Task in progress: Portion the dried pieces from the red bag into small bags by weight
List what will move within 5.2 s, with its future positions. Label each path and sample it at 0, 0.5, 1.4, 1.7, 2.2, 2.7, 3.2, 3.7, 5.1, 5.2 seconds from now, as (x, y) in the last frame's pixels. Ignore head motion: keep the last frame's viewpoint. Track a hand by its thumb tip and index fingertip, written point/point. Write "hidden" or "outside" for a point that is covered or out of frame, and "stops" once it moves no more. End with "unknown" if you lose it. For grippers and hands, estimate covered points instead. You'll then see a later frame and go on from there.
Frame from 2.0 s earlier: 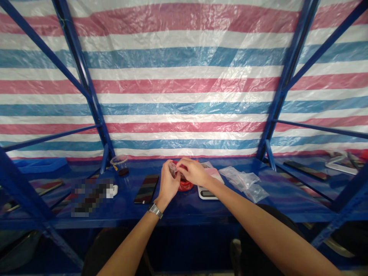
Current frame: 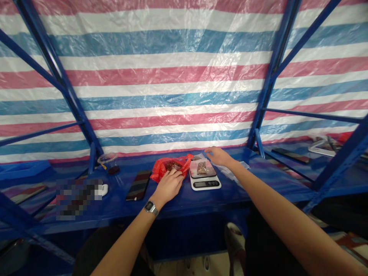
small clear zip bag: (201, 168) (201, 168) (201, 168) (201, 168) (201, 168) (201, 168) (201, 168) (202, 167) (173, 165) (174, 166)
left hand: (183, 180)/(186, 181) (181, 176)/(187, 176) (183, 177)/(187, 179) (183, 177)/(188, 179) (183, 177)/(187, 180) (182, 177)/(187, 179) (184, 181)/(190, 182) (193, 182)/(200, 183) (179, 166)/(180, 167) (180, 167)/(181, 167)
right hand: (207, 154)/(204, 152) (208, 157)/(204, 157) (206, 156)/(202, 155) (205, 156)/(205, 157) (205, 155)/(206, 155) (206, 152)/(206, 155) (206, 155)/(206, 156) (204, 156)/(204, 156) (172, 158)/(172, 158) (172, 159)/(172, 159)

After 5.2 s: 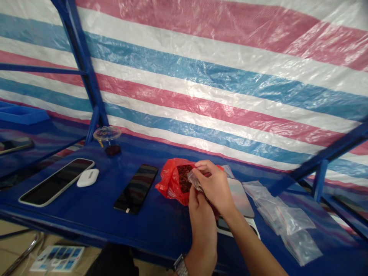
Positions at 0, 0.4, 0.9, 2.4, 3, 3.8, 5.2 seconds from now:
small clear zip bag: (195, 181) (197, 188) (199, 191) (231, 195) (230, 194) (230, 193) (246, 182)
left hand: (203, 185)/(200, 180) (205, 193)/(205, 187) (198, 192)/(195, 183) (224, 185)/(225, 186) (221, 184)/(223, 184) (224, 184)/(225, 186) (224, 185)/(225, 176)
right hand: (195, 168)/(195, 167) (197, 175)/(197, 172) (201, 176)/(201, 171) (237, 184)/(239, 174) (239, 186)/(238, 171) (239, 183)/(239, 169) (258, 172)/(259, 164)

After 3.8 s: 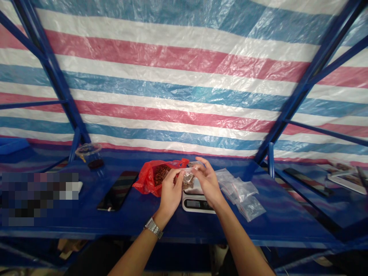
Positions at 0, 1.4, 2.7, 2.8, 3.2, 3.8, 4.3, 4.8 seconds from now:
small clear zip bag: (188, 178) (201, 168) (206, 166) stops
small clear zip bag: hidden hidden (217, 177) (217, 178) (219, 176) (193, 179) (191, 180) hidden
left hand: (183, 172)/(187, 174) (180, 172)/(183, 166) (171, 181)/(179, 179) (168, 180)/(175, 176) (173, 185)/(183, 183) (199, 189)/(193, 167) (183, 183)/(188, 166) unknown
right hand: (192, 168)/(196, 159) (207, 158)/(209, 153) (216, 182)/(210, 170) (216, 183)/(210, 170) (218, 179)/(211, 168) (191, 180)/(192, 162) (185, 184)/(182, 177) (170, 177)/(168, 176)

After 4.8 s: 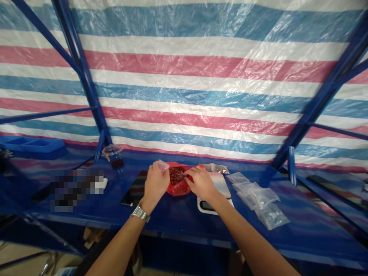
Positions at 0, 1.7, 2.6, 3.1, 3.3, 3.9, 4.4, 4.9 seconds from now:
small clear zip bag: hidden (163, 172) (177, 175) (174, 169) (160, 165) (164, 184) (164, 181) (163, 177)
small clear plastic scoop cup: (185, 177) (181, 172) (182, 169) (188, 160) (187, 168) (181, 184) (177, 182) (178, 179)
right hand: (186, 177)/(183, 176) (183, 173)/(179, 169) (189, 174)/(175, 165) (194, 166)/(185, 156) (192, 171)/(184, 163) (186, 187)/(178, 185) (184, 185)/(180, 181) (182, 181)/(178, 180)

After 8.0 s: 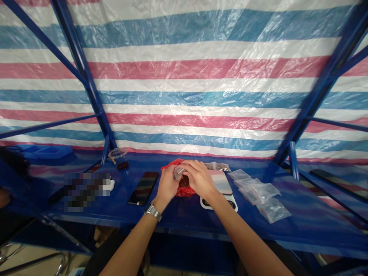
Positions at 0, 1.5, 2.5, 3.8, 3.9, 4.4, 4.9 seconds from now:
small clear zip bag: (177, 173) hidden (175, 175) (172, 172) (175, 173) (184, 174) (185, 175)
small clear plastic scoop cup: (181, 169) (184, 176) (181, 170) hidden hidden hidden hidden
right hand: (187, 171)/(177, 168) (184, 178)/(180, 176) (185, 172)/(180, 168) (178, 175)/(175, 175) (181, 173)/(177, 174) (189, 164)/(189, 158) (194, 164)/(192, 158)

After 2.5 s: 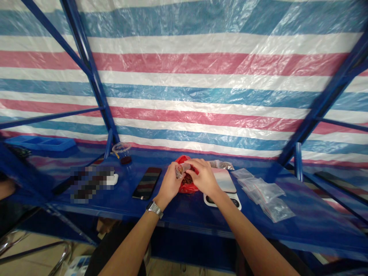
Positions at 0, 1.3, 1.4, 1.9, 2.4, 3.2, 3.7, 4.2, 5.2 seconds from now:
small clear zip bag: (179, 171) (177, 168) (179, 169) (189, 171) (190, 172) (217, 177) (217, 177) (217, 177) (213, 177)
left hand: (183, 173)/(181, 172) (179, 173)/(174, 158) (180, 172)/(177, 157) (183, 163)/(186, 163) (186, 162)/(189, 160) (195, 186)/(197, 183) (196, 178)/(197, 174) (197, 177)/(201, 176) (209, 172)/(206, 167)
right hand: (190, 169)/(184, 165) (183, 171)/(180, 171) (186, 170)/(182, 170) (195, 161)/(194, 154) (199, 161)/(197, 155) (228, 164)/(225, 161) (228, 169)/(223, 166) (224, 169)/(220, 169) (216, 166)/(215, 168)

